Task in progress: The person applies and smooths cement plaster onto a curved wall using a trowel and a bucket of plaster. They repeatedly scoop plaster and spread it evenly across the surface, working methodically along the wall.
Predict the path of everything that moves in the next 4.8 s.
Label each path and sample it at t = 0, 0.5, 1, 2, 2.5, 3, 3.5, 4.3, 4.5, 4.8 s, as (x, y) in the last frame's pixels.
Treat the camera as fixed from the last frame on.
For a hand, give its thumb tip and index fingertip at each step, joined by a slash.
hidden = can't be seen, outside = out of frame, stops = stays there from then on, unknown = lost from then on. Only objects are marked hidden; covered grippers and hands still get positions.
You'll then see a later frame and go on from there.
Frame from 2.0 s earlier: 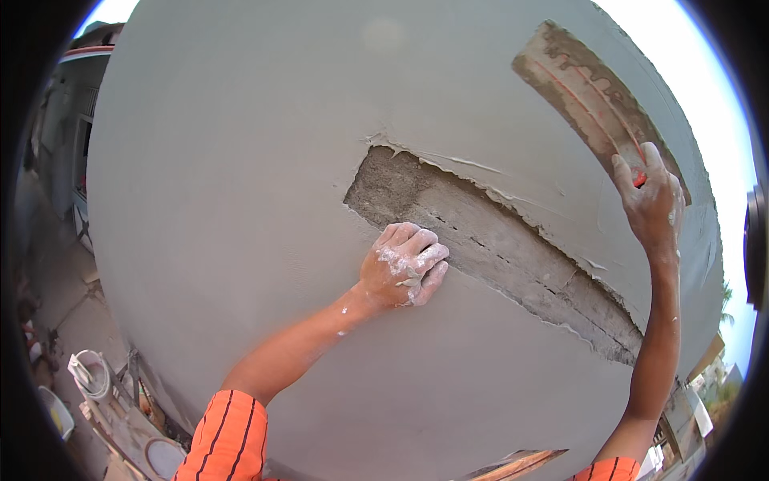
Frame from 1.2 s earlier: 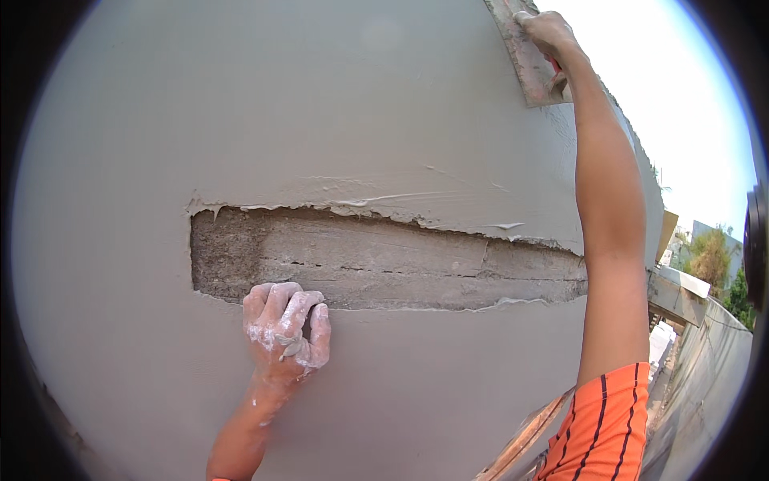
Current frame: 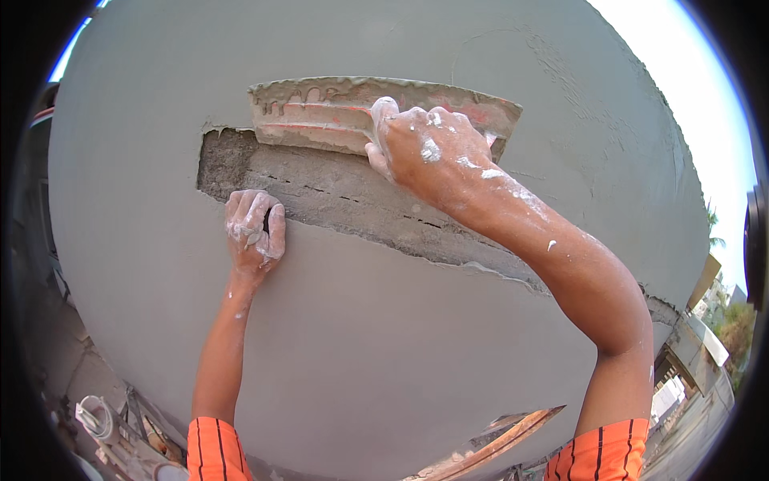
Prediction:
orange rectangular plastering float: (382, 115) (616, 83) (670, 170) (452, 118) (627, 203) (593, 205) (659, 184) (581, 221) (627, 242) (652, 239)
left hand: (277, 208)/(275, 211) (265, 205)/(265, 208) (254, 201)/(252, 207) (262, 203)/(262, 202) (291, 220)/(288, 198) (311, 222)/(311, 204) (334, 223)/(333, 210) (301, 216)/(302, 202) (289, 209)/(287, 192) (281, 202)/(277, 181)
right hand: (392, 147)/(412, 139) (604, 45)/(616, 72) (679, 157)/(674, 167) (449, 142)/(459, 142) (635, 182)/(636, 192) (605, 242)/(614, 235) (659, 174)/(663, 174) (600, 185)/(602, 191) (635, 229)/(637, 227) (660, 231)/(656, 242)

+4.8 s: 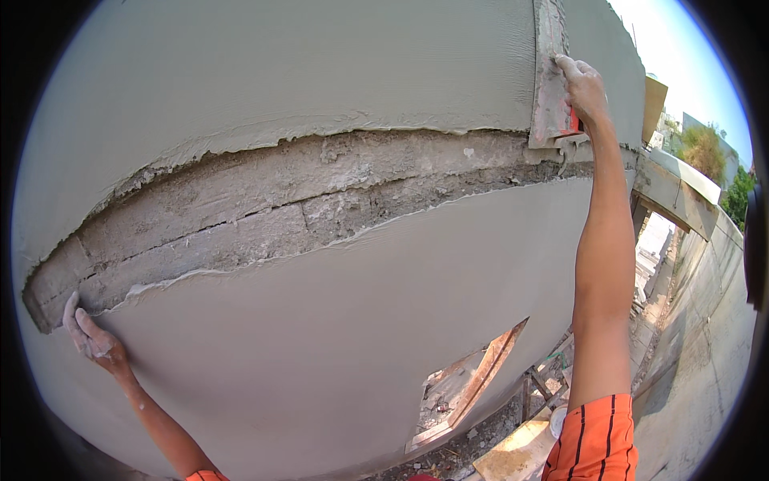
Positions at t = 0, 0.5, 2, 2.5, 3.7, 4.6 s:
orange rectangular plastering float: (552, 72) (505, 25) hidden hidden (615, 94) outside
left hand: (76, 314)/(72, 295) (83, 308)/(81, 290) (91, 297)/(87, 291) (89, 300)/(87, 296) (78, 306)/(76, 294) (97, 263)/(76, 250)
right hand: (557, 56)/(561, 76) (532, 75)/(545, 69) unknown

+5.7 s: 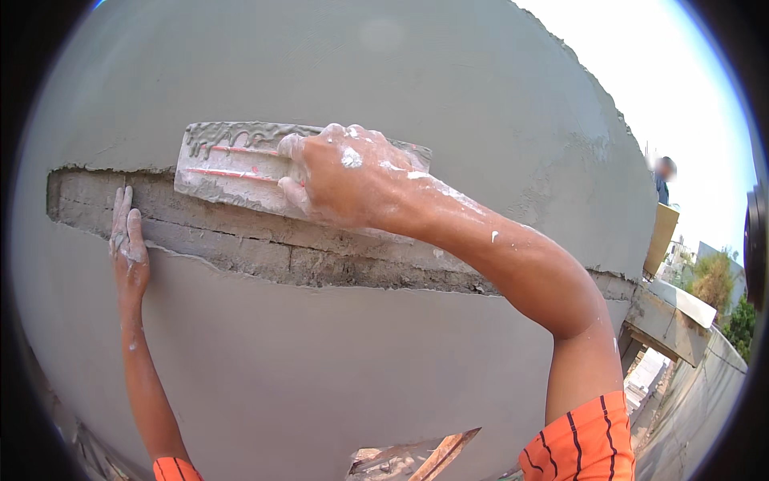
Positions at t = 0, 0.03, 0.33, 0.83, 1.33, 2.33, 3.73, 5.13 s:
orange rectangular plastering float: (294, 168) (305, 165) (498, 53) (601, 134) (572, 108) (604, 121) (531, 207) (536, 178)
left hand: (133, 212)/(127, 190) (131, 212)/(126, 189) (126, 206)/(118, 186) (121, 198)/(108, 180) (137, 201)/(123, 182) (128, 205)/(115, 185) (124, 205)/(114, 184) (179, 208)/(171, 176)
right hand: (301, 159)/(307, 143) (304, 173)/(308, 153) (465, 29)/(478, 16) (602, 115)/(600, 129) (590, 136)/(598, 117) (608, 109)/(612, 115) (554, 218)/(556, 197) (553, 195)/(558, 173)

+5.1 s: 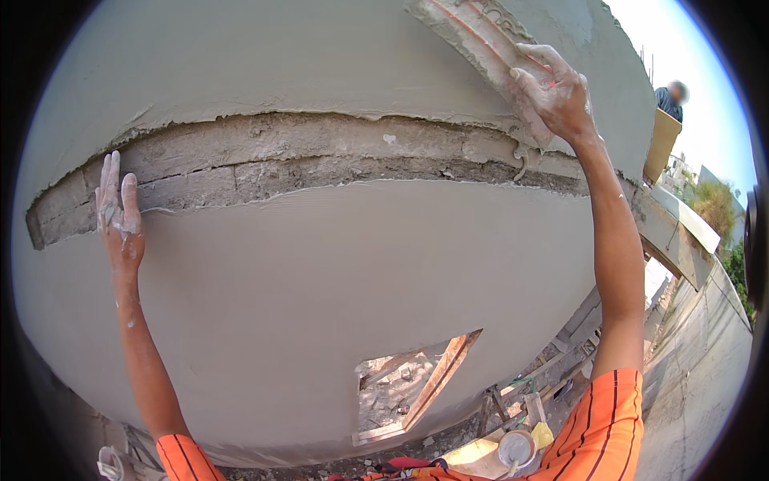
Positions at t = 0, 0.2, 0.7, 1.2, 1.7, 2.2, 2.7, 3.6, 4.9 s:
orange rectangular plastering float: (495, 54) (508, 50) (364, 84) (596, 104) (552, 66) (473, 71) (587, 24) outside outside
right hand: (517, 71)/(522, 49) (510, 37)/(516, 18) (357, 110)/(363, 72) (586, 77)/(597, 70) outside (497, 84)/(493, 64) (585, 12)/(592, 18) outside outside

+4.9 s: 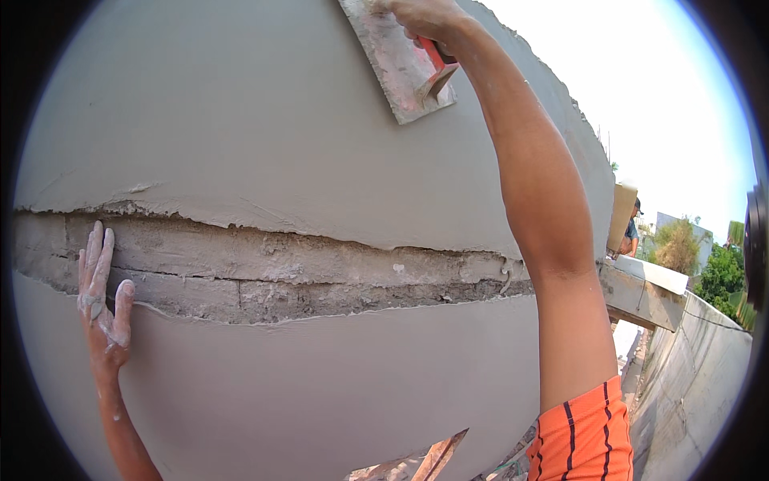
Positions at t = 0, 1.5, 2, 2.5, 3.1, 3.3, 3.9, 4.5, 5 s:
orange rectangular plastering float: (396, 51) (595, 346) hidden hidden outside outside (503, 480) outside outside
right hand: (393, 7)/(389, 6) (594, 351)/(598, 349) unknown

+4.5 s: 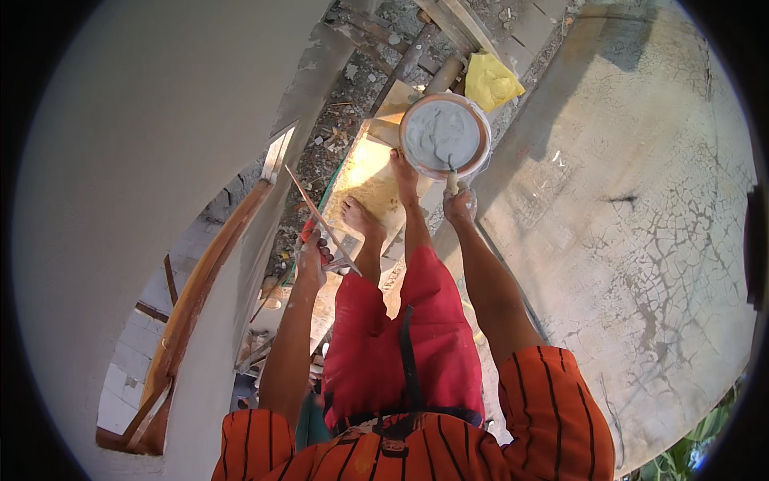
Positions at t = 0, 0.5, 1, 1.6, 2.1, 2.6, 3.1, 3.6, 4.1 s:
orange rectangular plastering float: (324, 222) (350, 218) (338, 213) (384, 142) (417, 147) (430, 153) (431, 155) (429, 158) (489, 179)
pointed steel trowel with wooden handle: (451, 171) (473, 158) (418, 163) (442, 160) (455, 173) (445, 175) (483, 184) (466, 179) hidden
left hand: (318, 229)/(316, 227) (345, 231)/(349, 234) (331, 231)/(332, 224) (371, 160)/(370, 156) (407, 169)/(407, 162) (420, 176)/(421, 165) (415, 177)/(418, 161) (413, 196)/(415, 168) (463, 284)/(472, 243)
right hand: (445, 188)/(456, 184) (469, 204)/(481, 191) (415, 161)/(414, 157) (436, 201)/(436, 195) (440, 216)/(440, 210) (417, 229)/(432, 219) (448, 244)/(456, 233) (458, 204)/(465, 187) (458, 319)/(497, 301)

